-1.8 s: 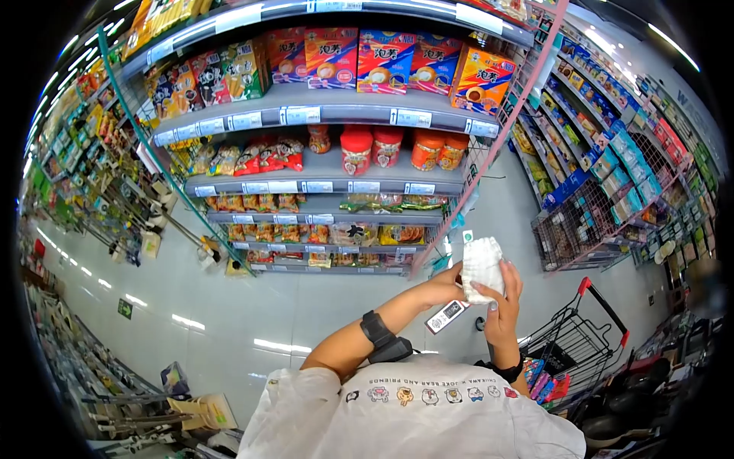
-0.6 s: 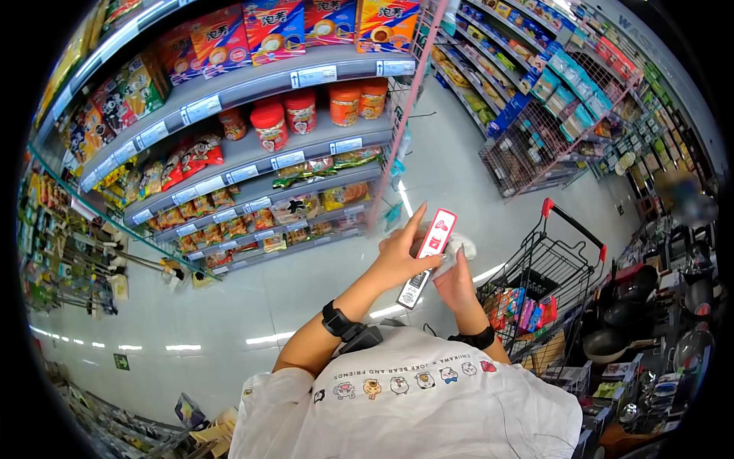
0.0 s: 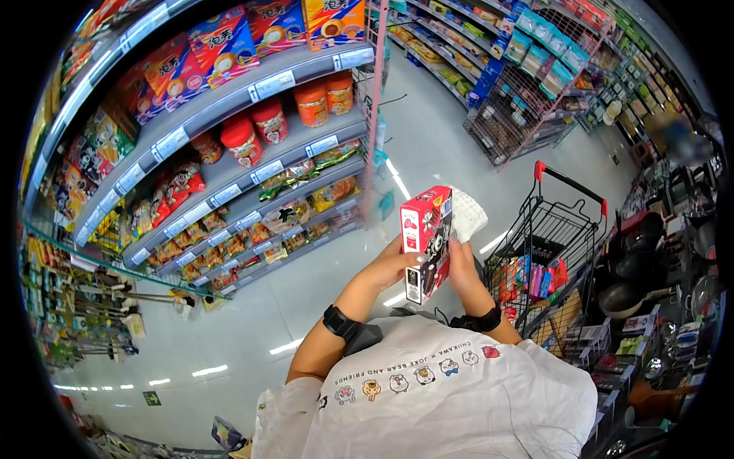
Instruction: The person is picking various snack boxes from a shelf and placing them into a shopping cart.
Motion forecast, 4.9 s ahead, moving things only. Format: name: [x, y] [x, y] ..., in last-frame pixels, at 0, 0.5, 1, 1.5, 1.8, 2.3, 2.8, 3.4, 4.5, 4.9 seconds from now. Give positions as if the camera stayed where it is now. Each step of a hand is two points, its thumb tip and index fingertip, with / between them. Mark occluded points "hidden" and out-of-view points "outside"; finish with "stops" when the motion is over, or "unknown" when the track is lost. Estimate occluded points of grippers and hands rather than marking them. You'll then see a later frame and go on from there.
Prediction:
red and black NBA snack box: [427, 243] [431, 232] [444, 225] [436, 218] [467, 202] [444, 212] [458, 210] [466, 203] [444, 227] [518, 252]
white cleaning cloth: [466, 215] [449, 207] [430, 200] [410, 192] [428, 206] [417, 171] [420, 212] [442, 197] [425, 188] [503, 233]
left hand: [421, 255]/[431, 230] [414, 227]/[405, 196] [420, 238]/[422, 214] [400, 210]/[407, 191] [430, 241]/[429, 208] [443, 237]/[436, 188] [425, 242]/[421, 199] [445, 259]/[450, 210] [440, 235]/[449, 201] [491, 271]/[501, 254]
right hand: [448, 235]/[442, 219] [436, 237]/[437, 220] [447, 230]/[457, 211] [438, 236]/[456, 230] [460, 223]/[481, 211] [440, 240]/[456, 209] [467, 227]/[472, 216] [462, 219]/[477, 186] [439, 241]/[459, 202] [510, 265]/[541, 247]

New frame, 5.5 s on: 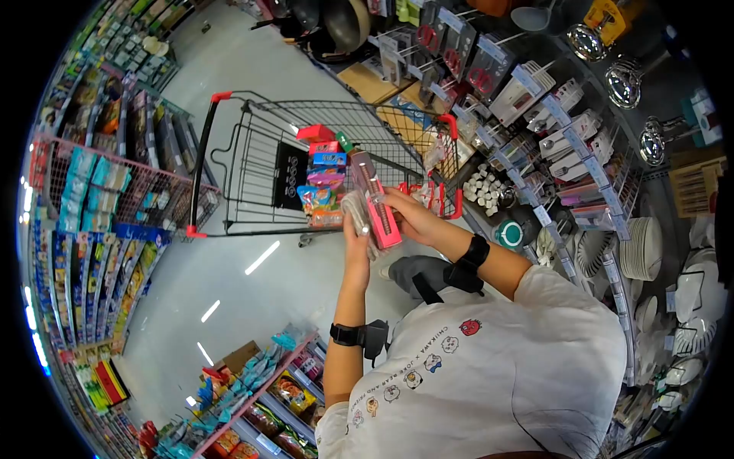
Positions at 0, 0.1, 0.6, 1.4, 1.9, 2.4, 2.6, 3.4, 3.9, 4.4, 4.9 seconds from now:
red and black NBA snack box: [375, 200] [376, 186] [322, 206] outside outside outside outside outside outside stops
left hand: [361, 230]/[351, 204] [364, 215]/[352, 194] [309, 215]/[320, 193] outside outside outside outside outside outside outside outside
right hand: [382, 196]/[370, 192] [383, 184]/[372, 179] [344, 210]/[329, 174] outside outside outside outside outside outside outside outside

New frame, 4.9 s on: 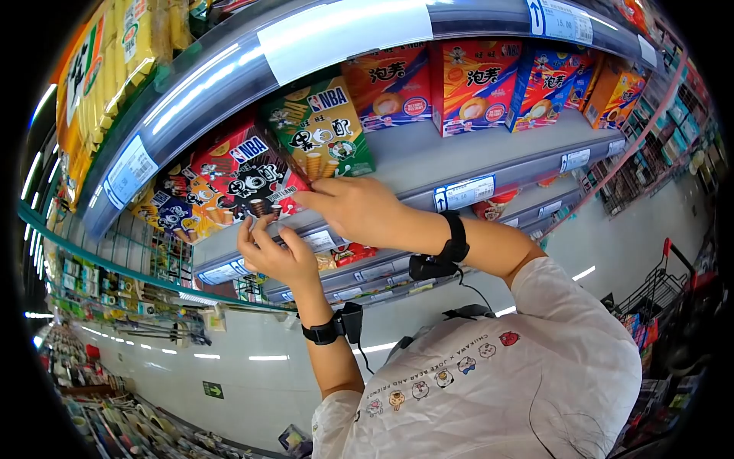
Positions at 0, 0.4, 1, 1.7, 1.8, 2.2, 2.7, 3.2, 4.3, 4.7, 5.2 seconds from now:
red and black NBA snack box: [249, 174] [249, 173] [251, 169] [252, 164] stops
left hand: [281, 228]/[270, 216] [281, 228]/[262, 210] [280, 228]/[260, 205] [282, 227]/[276, 208] [283, 227]/[277, 208] [282, 228]/[272, 201] [282, 226]/[272, 201] [280, 227]/[274, 201] [313, 238]/[275, 219] [504, 251]/[501, 219] [649, 279]/[654, 259]
right hand: [326, 209]/[305, 198] [322, 206]/[306, 193] [322, 204]/[305, 189] [320, 209]/[302, 195] [319, 208]/[302, 195] [319, 208]/[303, 192] [335, 204]/[322, 174] [370, 155]/[371, 118] [409, 201]/[405, 163] [676, 289]/[702, 268] [683, 323]/[694, 315]

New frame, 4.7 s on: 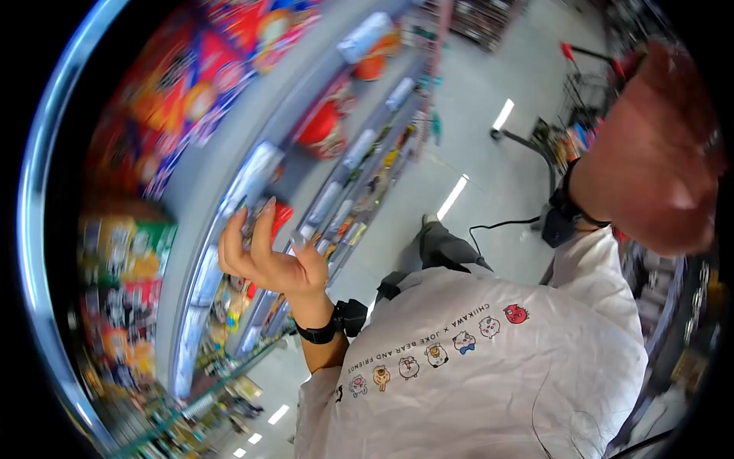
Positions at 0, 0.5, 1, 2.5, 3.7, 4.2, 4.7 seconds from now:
clear candy bottle with orange cap: hidden hidden [609, 142] [589, 153] [601, 118] [600, 143] [631, 162]
left hand: [293, 232]/[266, 201] [562, 96]/[554, 71] [600, 158]/[592, 161] [589, 146]/[580, 146] [606, 142]/[617, 115] [612, 148]/[621, 131] [629, 169]/[651, 154]
right hand: [617, 142]/[679, 79] [638, 123]/[647, 109] [608, 206]/[607, 205] [587, 157]/[576, 164] [587, 114]/[559, 101] [580, 166]/[557, 125] [606, 180]/[597, 133]

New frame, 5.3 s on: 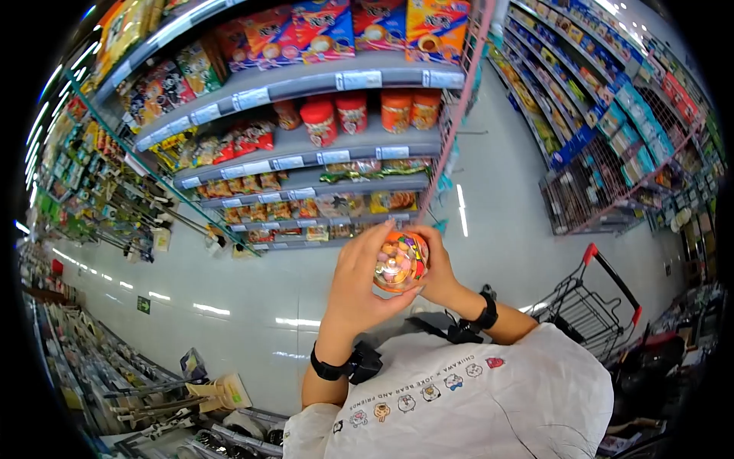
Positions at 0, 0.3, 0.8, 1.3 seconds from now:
clear candy bottle with orange cap: [398, 260] [368, 246] [291, 266] [291, 232]
left hand: [411, 286]/[393, 226] [355, 252]/[336, 224] [271, 266]/[306, 274] [296, 256]/[288, 232]
right hand: [392, 281]/[408, 232] [386, 267]/[397, 220] [285, 265]/[280, 230] [283, 222]/[295, 206]

